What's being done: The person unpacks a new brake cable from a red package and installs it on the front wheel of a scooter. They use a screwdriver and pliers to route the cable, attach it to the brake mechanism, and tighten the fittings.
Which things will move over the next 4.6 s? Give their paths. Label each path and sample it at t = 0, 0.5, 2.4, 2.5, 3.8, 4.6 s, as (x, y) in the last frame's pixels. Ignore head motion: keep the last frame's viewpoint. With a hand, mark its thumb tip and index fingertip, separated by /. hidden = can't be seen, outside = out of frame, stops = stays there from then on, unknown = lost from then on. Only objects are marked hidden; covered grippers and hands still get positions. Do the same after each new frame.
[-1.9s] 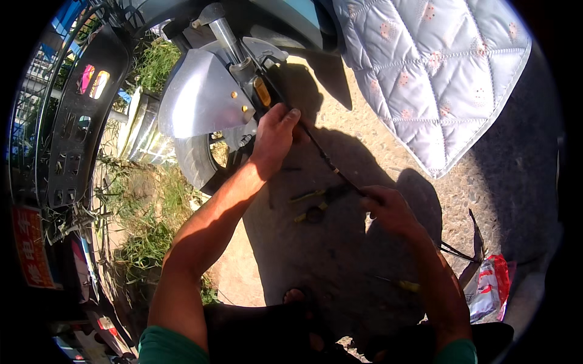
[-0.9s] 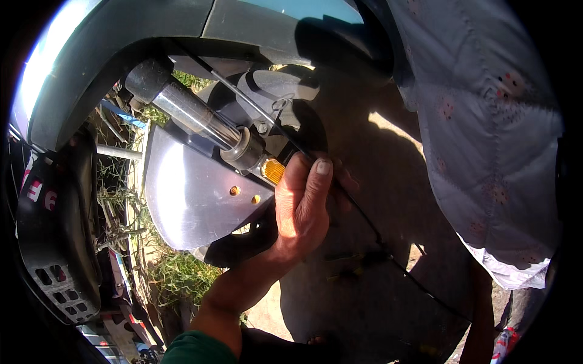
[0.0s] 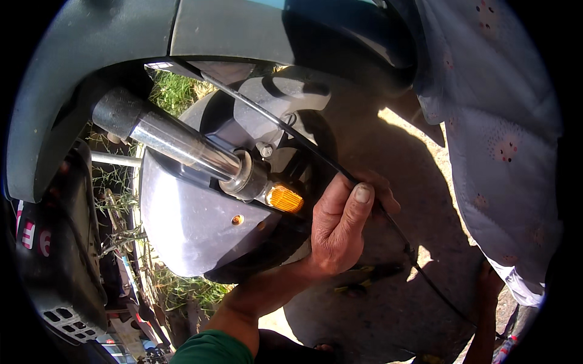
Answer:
black brake cable: (409, 252) (380, 256) (367, 311) (370, 310) (436, 271) (477, 237)
left hand: (364, 188)/(382, 182) (381, 257)/(389, 260) (368, 322)/(371, 307) (368, 321)/(374, 303) (282, 268)/(279, 265) (282, 271)/(278, 269)
right hand: (483, 260)/(494, 252) (482, 260)/(492, 252) (438, 254)/(432, 239) (428, 260)/(420, 239) (399, 106)/(400, 84) (459, 77)/(452, 76)

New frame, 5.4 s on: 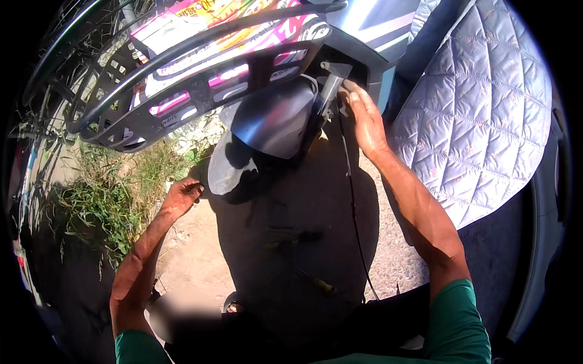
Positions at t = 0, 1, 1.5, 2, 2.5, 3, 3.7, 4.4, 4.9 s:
black brake cable: (352, 202) (321, 166) (302, 151) (299, 153) (314, 151) (354, 202) (341, 219) (350, 212) (350, 212)
yellow and green handled pliers: (293, 238) (293, 238) (293, 238) (293, 238) (293, 238) (293, 238) (296, 239) (310, 183) (361, 134)
left hand: (196, 192)/(197, 191) (235, 231)/(222, 217) (233, 233)/(221, 217) (235, 232)/(222, 217) (235, 230)/(223, 215) (236, 230)/(226, 215) (289, 239)/(285, 231) (286, 201)/(284, 208) (269, 106)/(264, 95)
right hand: (348, 95)/(342, 85) (309, 50)/(301, 50) (291, 50)/(283, 50) (286, 51)/(279, 53) (302, 59)/(295, 60) (329, 111)/(324, 100) (336, 181)/(332, 175) (323, 230)/(319, 223) (361, 168)/(358, 156)

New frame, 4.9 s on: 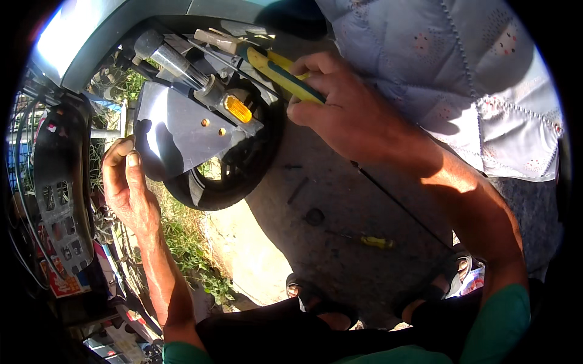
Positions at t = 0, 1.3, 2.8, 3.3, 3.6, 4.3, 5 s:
yellow and green handled pliers: (260, 62) (198, 40) (193, 34) (207, 60) (205, 38) (192, 43) (193, 37)
left hand: (128, 153)/(128, 140) (165, 104)/(147, 87) (168, 113)/(154, 89) (171, 118)/(158, 93) (173, 117)/(156, 92) stops
right hand: (292, 108)/(297, 85) (210, 78)/(206, 77) (193, 63)/(205, 70) (218, 64)/(210, 80) (216, 57)/(216, 66) (208, 78)/(212, 78) (213, 66)/(218, 71)

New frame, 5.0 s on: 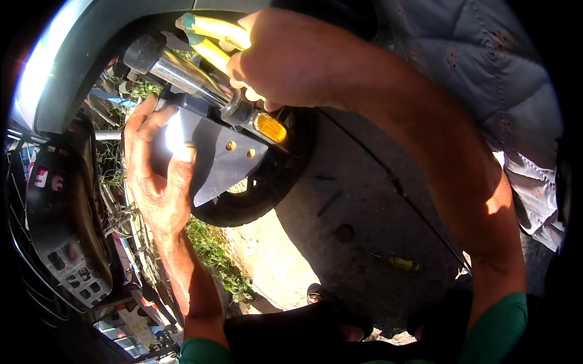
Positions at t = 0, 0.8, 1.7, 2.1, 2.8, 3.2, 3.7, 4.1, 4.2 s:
black brake cable: (395, 182) (395, 182) (395, 182) (395, 182) (395, 182) (395, 182) (395, 182) (400, 206) (401, 206)
yellow and green handled pliers: (211, 36) (213, 42) (210, 36) (226, 33) (288, 72) (371, 101) hidden hidden hidden
right hand: (241, 75)/(247, 79) (239, 84)/(246, 80) (223, 75)/(235, 77) (229, 70)/(248, 84) (301, 101)/(317, 86) (366, 122)/(381, 110) (365, 123)/(369, 124) (331, 118)/(326, 134) (330, 119)/(325, 135)

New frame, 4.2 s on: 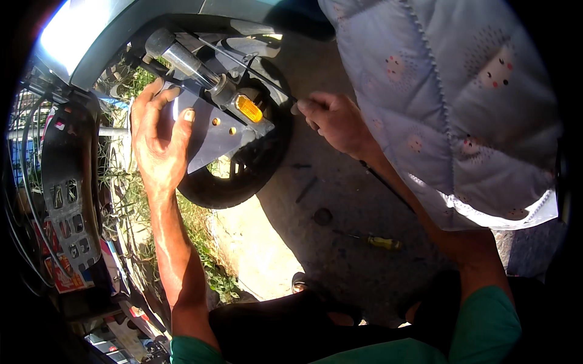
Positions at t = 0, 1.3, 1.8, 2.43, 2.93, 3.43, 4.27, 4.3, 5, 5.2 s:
black brake cable: (360, 160) (335, 166) (356, 172) (356, 157) (346, 186) (350, 216) (352, 211) (353, 211) (351, 209) (355, 202)
left hand: (190, 111)/(176, 91) (189, 111)/(178, 90) (189, 111)/(176, 90) (184, 109)/(174, 91) (339, 190)/(335, 185) (339, 211)/(347, 206) (337, 207)/(336, 203) (336, 206)/(335, 202) (337, 201)/(338, 197) (337, 196)/(338, 194)
right hand: (298, 101)/(296, 117) (289, 118)/(286, 130) (301, 120)/(294, 132) (352, 143)/(344, 153) (349, 192)/(356, 200) (356, 227)/(364, 235) (357, 227)/(364, 221) (357, 227)/(364, 220) (357, 223)/(362, 224) (357, 214)/(363, 216)

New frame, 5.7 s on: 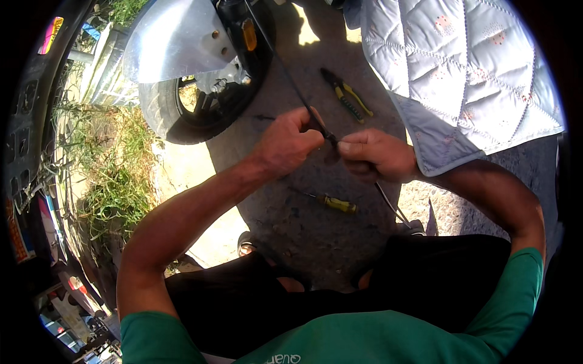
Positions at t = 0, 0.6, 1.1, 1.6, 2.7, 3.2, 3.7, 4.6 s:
black brake cable: (332, 141) (333, 136) (334, 135) (332, 139) (330, 156) (331, 154) (338, 153) (337, 140)
left hand: (316, 136)/(319, 134) (324, 132)/(325, 136) (323, 121)/(322, 131) (321, 132)/(324, 135) (321, 144)/(329, 143) (319, 145)/(326, 141) (319, 143)/(322, 139) (321, 136)/(330, 127)
right hand: (341, 145)/(339, 168) (337, 144)/(337, 161) (336, 151)/(341, 161) (336, 151)/(339, 156) (339, 167)/(343, 172) (337, 170)/(345, 170) (348, 180)/(358, 179) (343, 150)/(346, 162)

